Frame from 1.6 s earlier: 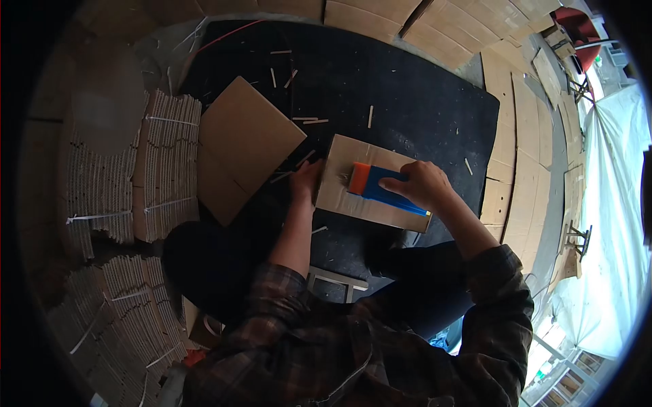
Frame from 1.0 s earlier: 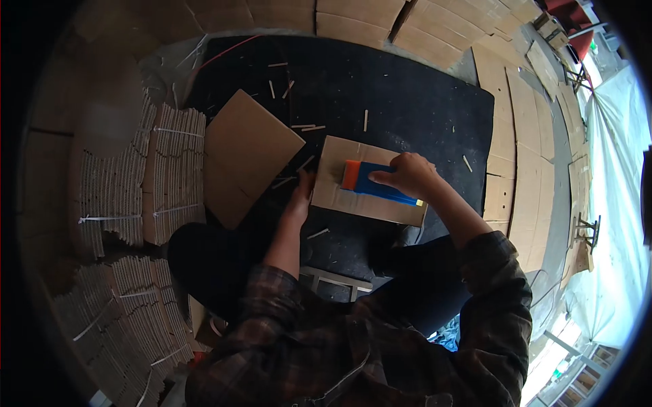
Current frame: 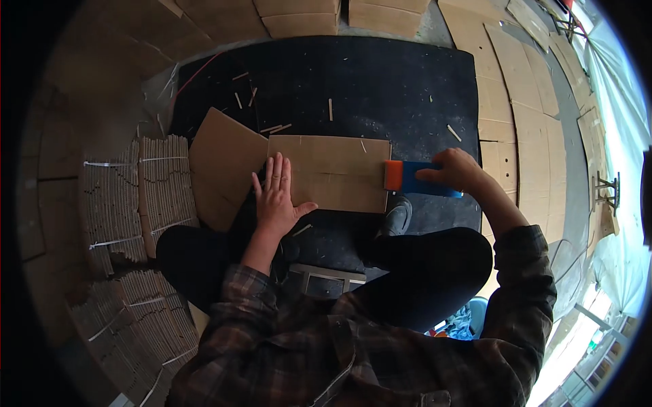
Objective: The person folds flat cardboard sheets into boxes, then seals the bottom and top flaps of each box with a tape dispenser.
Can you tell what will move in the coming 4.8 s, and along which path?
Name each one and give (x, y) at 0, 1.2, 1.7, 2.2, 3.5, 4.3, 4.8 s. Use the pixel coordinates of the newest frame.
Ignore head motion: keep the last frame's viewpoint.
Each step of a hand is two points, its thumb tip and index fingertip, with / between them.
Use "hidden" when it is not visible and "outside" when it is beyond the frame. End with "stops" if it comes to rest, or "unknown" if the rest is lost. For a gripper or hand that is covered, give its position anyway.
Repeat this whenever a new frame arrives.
blue and orange tape dispenser: (420, 177) (415, 176) (397, 189) (442, 189) (433, 163) (348, 181) (365, 181)
brown cardboard box: (328, 174) (317, 176) (322, 176) (329, 167) (402, 54) stops
foldable brown cardboard box: (224, 166) (224, 166) (224, 166) (224, 166) (224, 166) (212, 163) (235, 106)
left hand: (317, 205)/(285, 159) (391, 206)/(375, 159) (390, 207)/(384, 162) (395, 216)/(384, 162) (280, 147)/(266, 139) (268, 158)/(266, 140) (329, 93)/(318, 96)
right hand: (417, 177)/(436, 177) (413, 173)/(430, 173) (390, 176)/(393, 170) (398, 186)/(432, 166) (430, 152)/(439, 140) (351, 172)/(357, 156) (367, 169)/(371, 160)

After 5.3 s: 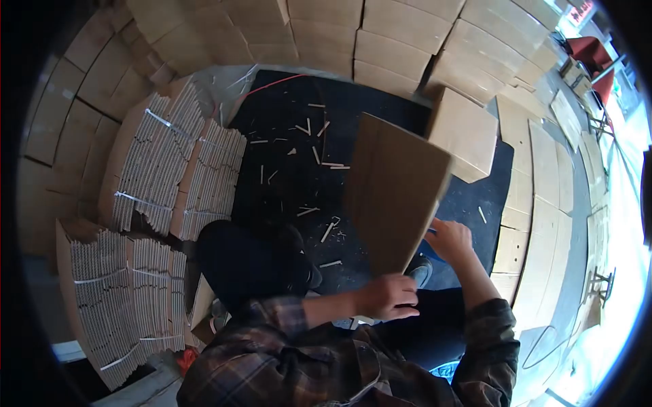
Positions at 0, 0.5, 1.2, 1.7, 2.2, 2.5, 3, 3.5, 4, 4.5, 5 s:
blue and orange tape dispenser: (435, 236) (415, 239) (404, 239) (400, 247) (437, 243) (433, 267) (424, 270) (427, 274) (431, 274) (427, 270) (420, 262)
foldable brown cardboard box: (394, 193) (426, 199) (378, 239) (368, 236) (369, 228) (375, 224) (372, 221) (367, 219) (370, 224) (364, 220) (364, 225)
left hand: (414, 314)/(407, 307) (395, 237)/(398, 207) (371, 252)/(364, 223) (376, 258)/(369, 227) (339, 217)/(338, 214) (345, 186)/(342, 184) (377, 279)/(371, 267) (382, 244)/(383, 227) (386, 205)/(384, 179) (388, 202)/(378, 198) (381, 206)/(385, 212)
right hand: (426, 234)/(431, 227) (396, 237)/(395, 218) (398, 226)/(399, 222) (370, 225)/(386, 222) (406, 229)/(416, 230) (410, 250)/(417, 253) (403, 240)/(409, 243) (396, 244)/(403, 246) (400, 242)/(408, 246) (393, 244)/(401, 248) (390, 241)/(411, 240)

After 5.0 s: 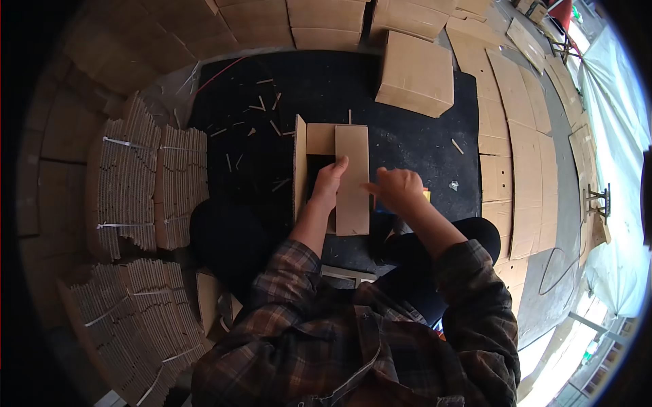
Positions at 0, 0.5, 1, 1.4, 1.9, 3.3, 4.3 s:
blue and orange tape dispenser: (399, 201) (389, 203) (387, 203) (386, 204) (390, 202) (299, 117) (322, 136)
left hand: (345, 156)/(352, 162) (301, 172)/(285, 149) (343, 179)/(331, 156) (342, 179)/(332, 156) (371, 202)/(334, 164) (380, 200)/(350, 158) (388, 201)/(366, 162)
right hand: (362, 187)/(385, 182) (357, 178)/(375, 179) (356, 180)/(374, 179) (356, 181)/(375, 180) (357, 181)/(375, 186) (292, 128)/(291, 103) (309, 137)/(312, 128)

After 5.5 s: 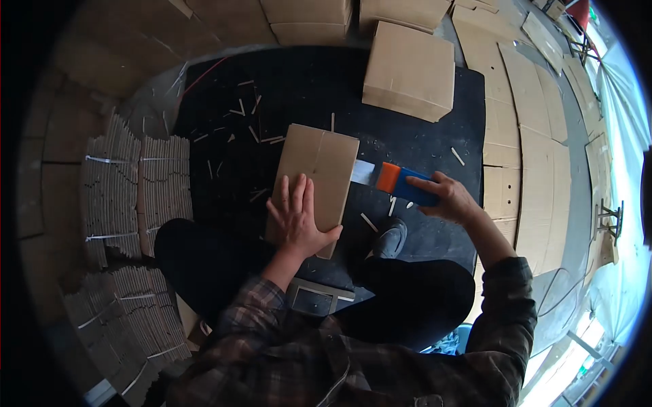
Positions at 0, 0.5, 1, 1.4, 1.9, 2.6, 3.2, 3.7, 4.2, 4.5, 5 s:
blue and orange tape dispenser: (407, 184) (383, 173) (373, 191) (331, 233) (318, 240) (308, 239) (311, 231) (313, 231) (354, 245) (387, 245) (363, 232)
foldable brown cardboard box: (313, 189) (311, 189) (305, 193) (290, 196) (290, 196) (290, 196) (307, 189) (288, 199) (296, 200) stops
left hand: (334, 227)/(309, 179) (333, 227)/(307, 180) (335, 226)/(305, 181) (269, 196)/(290, 188) (266, 204)/(297, 212) (242, 190)/(248, 193) (272, 197)/(278, 195) (272, 221)/(265, 192) (296, 237)/(271, 183) stops
right hand: (423, 210)/(409, 179) (389, 185)/(369, 160) (363, 204)/(370, 188) (341, 263)/(358, 205) (322, 252)/(338, 236) (304, 240)/(329, 235) (304, 230)/(332, 229) (305, 230)/(333, 225) (356, 249)/(375, 237) (385, 245)/(402, 242) (352, 227)/(375, 223)

